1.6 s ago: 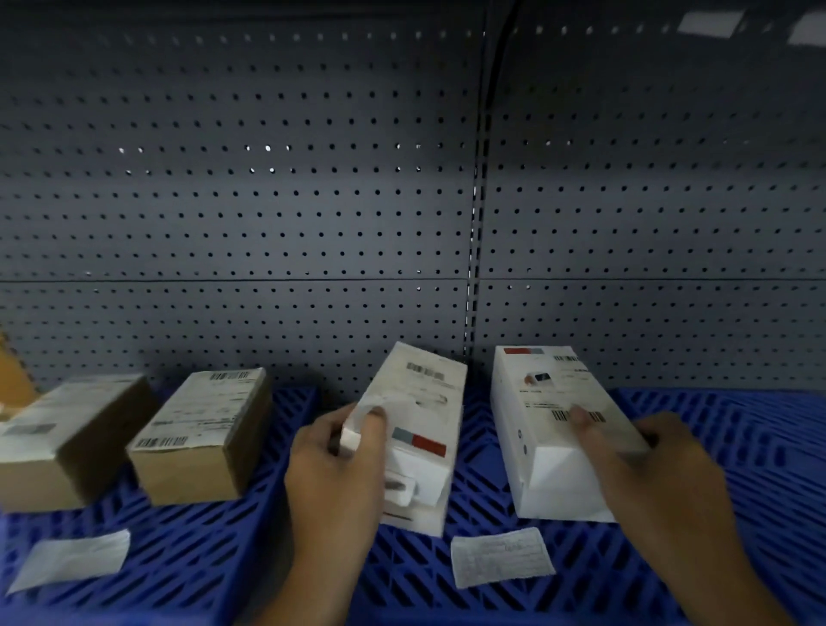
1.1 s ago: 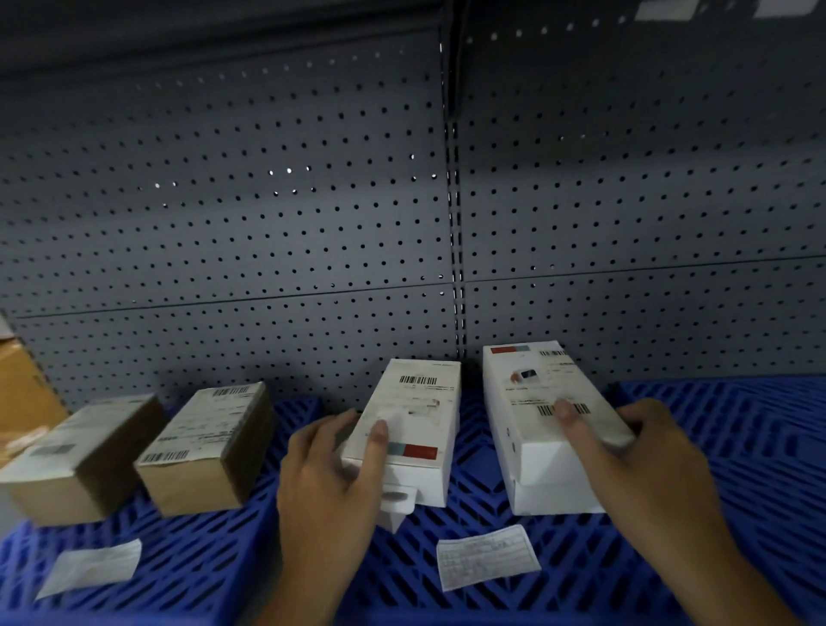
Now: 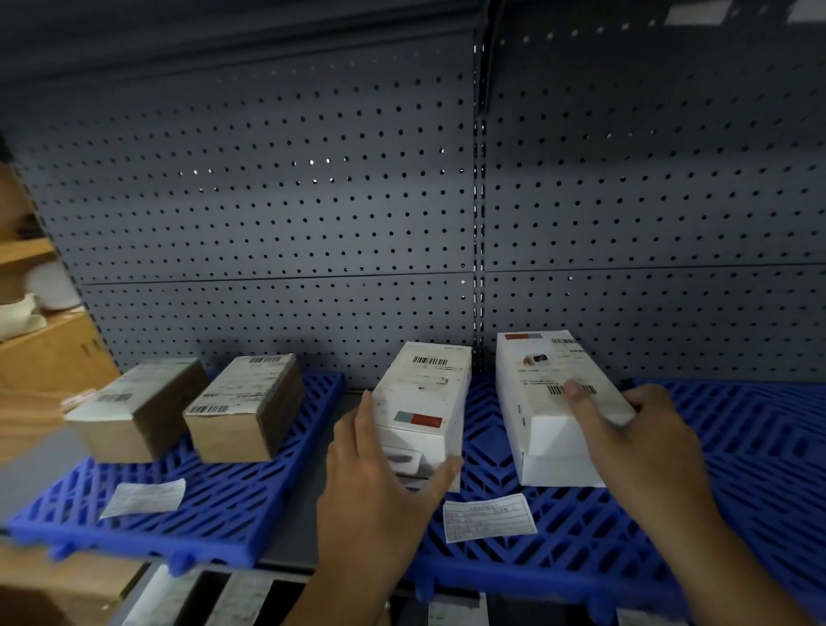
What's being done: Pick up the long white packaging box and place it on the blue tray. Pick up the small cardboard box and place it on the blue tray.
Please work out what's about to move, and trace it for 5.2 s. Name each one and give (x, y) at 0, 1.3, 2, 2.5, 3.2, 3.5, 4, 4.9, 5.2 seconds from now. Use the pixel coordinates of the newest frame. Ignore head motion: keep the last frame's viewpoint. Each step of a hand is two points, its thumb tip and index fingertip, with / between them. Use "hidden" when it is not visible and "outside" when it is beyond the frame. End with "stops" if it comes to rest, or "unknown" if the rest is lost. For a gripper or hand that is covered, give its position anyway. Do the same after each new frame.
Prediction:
long white box with hang tab: (423, 400) (430, 396) (428, 395) (438, 388) stops
left hand: (467, 462)/(364, 382) (465, 458)/(371, 386) (472, 455)/(369, 380) (357, 459)/(315, 406) outside/(42, 582) outside outside outside outside
right hand: (572, 382)/(611, 406) (570, 386)/(614, 412) (569, 386)/(608, 411) (509, 424)/(549, 381) (157, 606)/(209, 545) outside outside (350, 592)/(386, 586) (340, 595)/(366, 596)

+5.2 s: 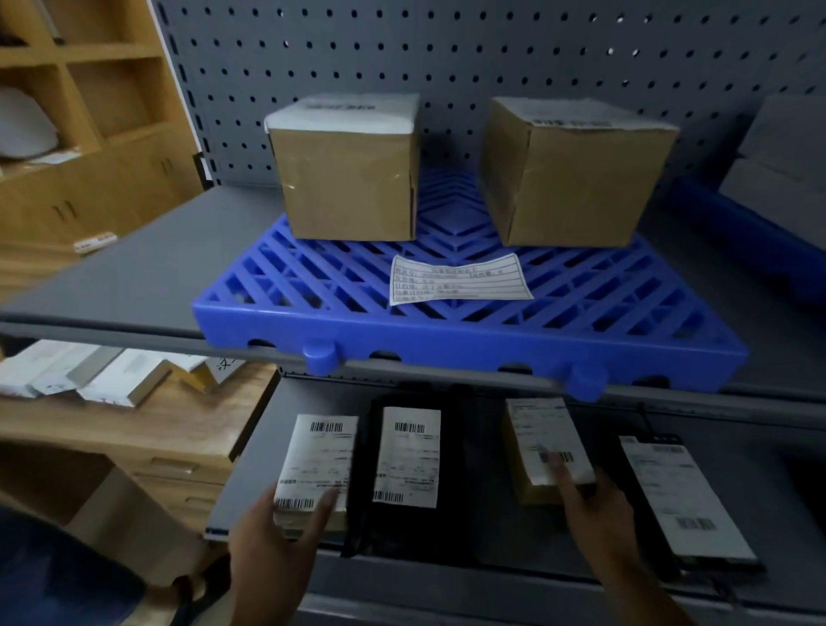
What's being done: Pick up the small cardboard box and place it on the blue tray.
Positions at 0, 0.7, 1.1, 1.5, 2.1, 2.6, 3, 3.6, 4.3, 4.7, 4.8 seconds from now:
small cardboard box: (316, 470) (305, 509) (327, 555) outside outside (297, 15) (327, 49) (344, 57) stops
small cardboard box: (546, 448) (585, 488) (649, 541) outside outside outside (602, 4) (594, 25) (593, 35) stops
left hand: (333, 496)/(314, 495) (325, 541)/(267, 537) outside/(250, 612) outside unknown
right hand: (555, 457)/(564, 460) (607, 478)/(609, 493) (724, 544)/(696, 564) outside unknown

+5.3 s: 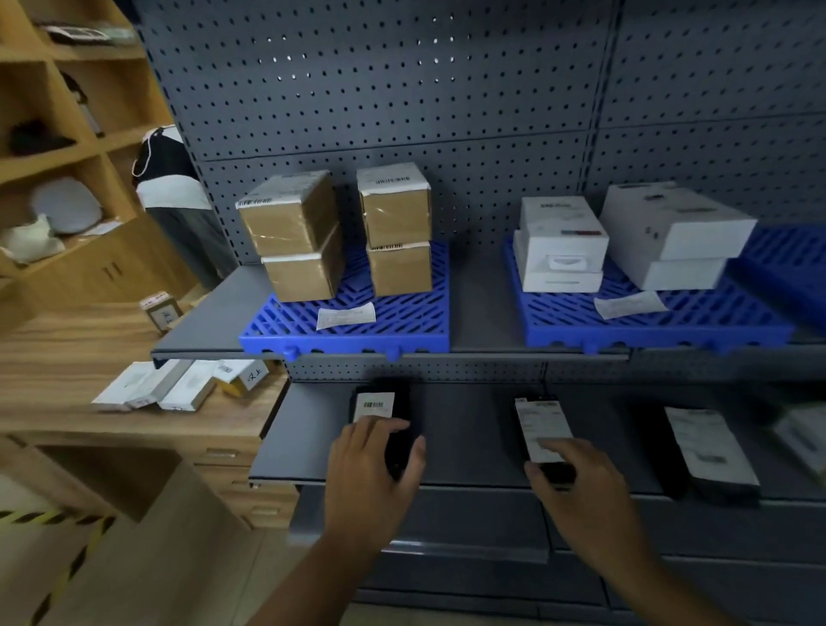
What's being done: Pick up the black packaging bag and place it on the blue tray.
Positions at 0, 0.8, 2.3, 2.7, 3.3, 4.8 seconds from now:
black packaging bag: (381, 419) (381, 419) (414, 441) (505, 446) (716, 515) outside
flat black box with label: (546, 435) (546, 435) (563, 441) (668, 490) outside outside
left hand: (418, 446)/(404, 434) (384, 468)/(357, 458) (409, 469)/(401, 467) (502, 467)/(472, 463) (726, 569)/(668, 523) outside
right hand: (530, 472)/(539, 450) (545, 459)/(572, 467) (570, 454)/(585, 457) (685, 509)/(686, 519) outside outside

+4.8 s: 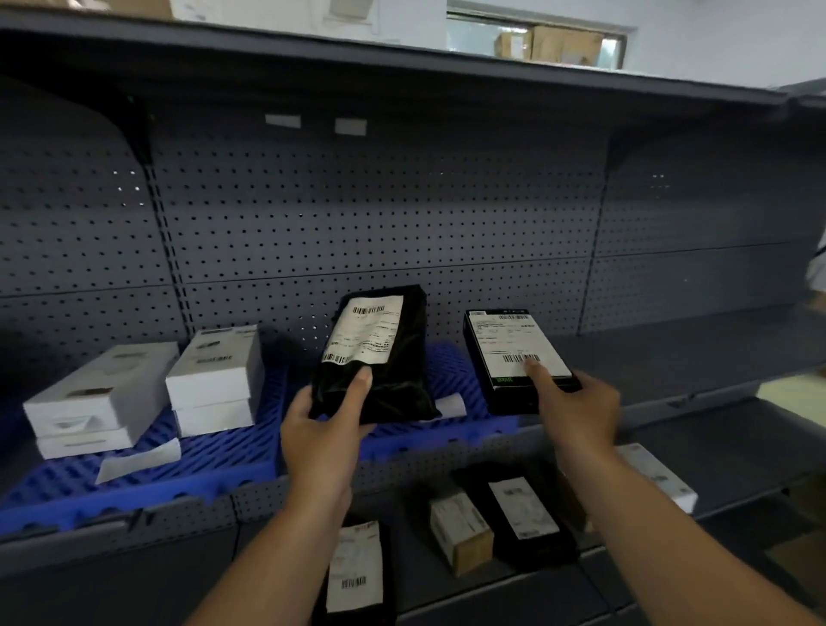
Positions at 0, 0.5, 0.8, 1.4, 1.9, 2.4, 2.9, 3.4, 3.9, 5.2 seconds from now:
black packaging bag: (374, 351) (353, 353) (359, 364) (360, 368) (357, 376) stops
flat black box with label: (519, 356) (457, 343) (447, 351) (451, 358) (463, 371) stops
small black packaging bag: (355, 568) (355, 568) (355, 568) (355, 568) (355, 568) (355, 568) (355, 568) (357, 572) (377, 561) (463, 618)
black packaging bag: (521, 514) (521, 514) (521, 514) (521, 514) (521, 514) (521, 514) (521, 514) (524, 512) (522, 512) (601, 532)
left hand: (363, 373)/(350, 375) (350, 359)/(339, 366) (356, 366)/(345, 377) (361, 368)/(322, 387) (419, 476)/(404, 461) (463, 525)/(437, 521) (407, 577)/(377, 567) (369, 593)/(310, 617) (393, 590)/(350, 592) outside
right hand: (527, 356)/(532, 369) (464, 340)/(473, 351) (460, 349)/(466, 364) (464, 354)/(480, 376) (555, 427)/(556, 424) (556, 493)/(558, 488) (543, 511)/(552, 504) (529, 532)/(554, 529) (522, 532)/(550, 529) (629, 548)/(647, 558)

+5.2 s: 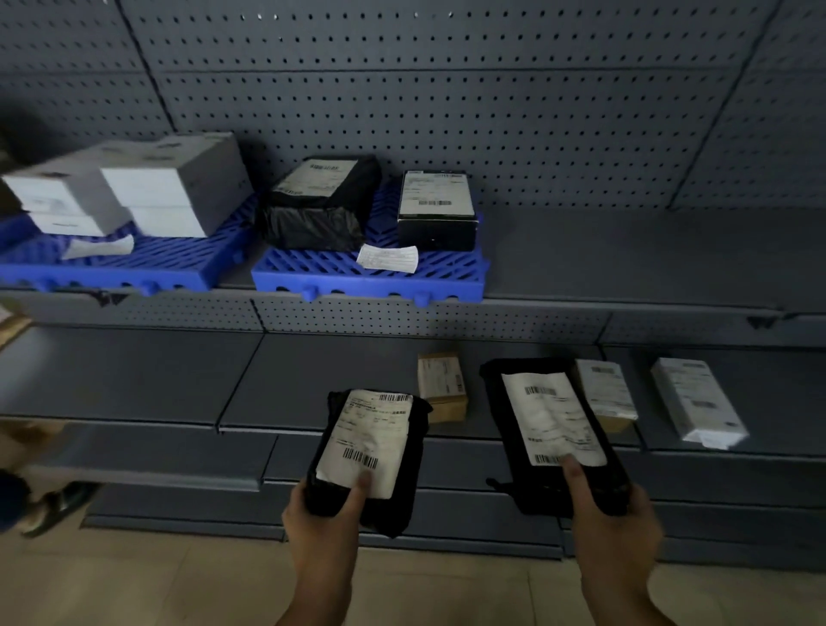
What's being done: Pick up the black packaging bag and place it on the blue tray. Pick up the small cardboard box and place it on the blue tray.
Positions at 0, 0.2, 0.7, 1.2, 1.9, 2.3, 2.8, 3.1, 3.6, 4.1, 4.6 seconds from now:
small black packaging bag: (368, 454) (374, 464) (383, 387) (286, 145) (298, 151) (304, 153) (313, 156) stops
black packaging bag: (552, 432) (560, 443) (614, 311) (484, 137) (438, 158) (439, 161) (435, 159) (433, 163) stops
left hand: (366, 471)/(336, 474) (376, 480)/(342, 484) (376, 414)/(336, 403) (274, 141)/(247, 160) (288, 128)/(266, 174) (262, 139)/(276, 177) (269, 143)/(276, 179) (255, 136)/(240, 141) (481, 313)/(481, 297) (517, 386)/(518, 375) (498, 388)/(486, 379)
right hand: (575, 457)/(597, 473) (584, 472)/(606, 484) (647, 351)/(656, 362) (501, 124)/(526, 161) (446, 149)/(482, 190) (462, 153)/(468, 180) (464, 146)/(465, 186) (471, 143)/(467, 180) (537, 263)/(547, 255) (641, 418)/(652, 413) (640, 405)/(657, 405)

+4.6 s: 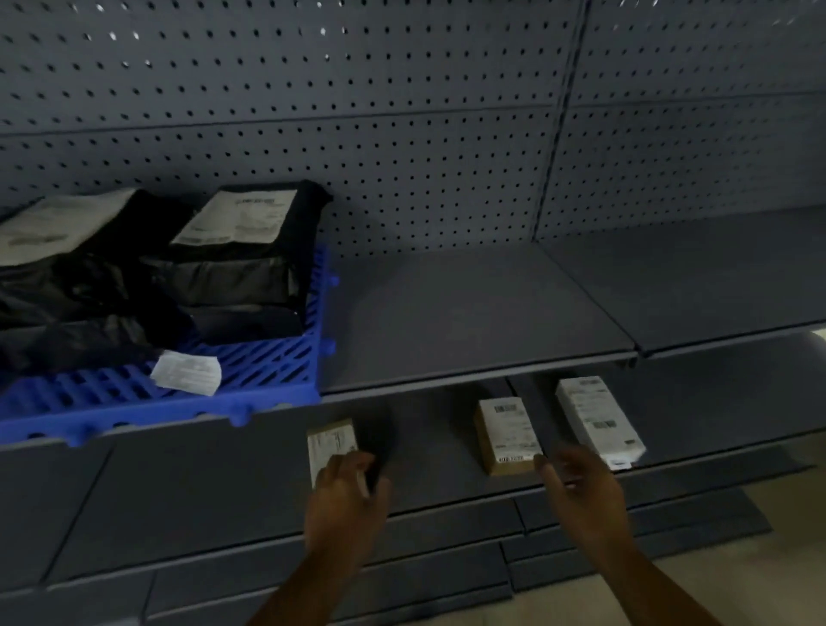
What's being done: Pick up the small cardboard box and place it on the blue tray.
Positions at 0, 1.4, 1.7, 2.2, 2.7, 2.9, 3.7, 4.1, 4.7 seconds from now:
small cardboard box: (333, 452) (283, 513) outside outside outside outside outside outside outside
small cardboard box: (507, 435) (421, 433) (280, 490) outside outside outside outside outside outside
left hand: (381, 474)/(368, 463) (296, 529)/(258, 537) outside outside unknown
right hand: (533, 461)/(547, 461) (402, 446)/(421, 442) (264, 532)/(291, 504) outside outside outside outside outside outside

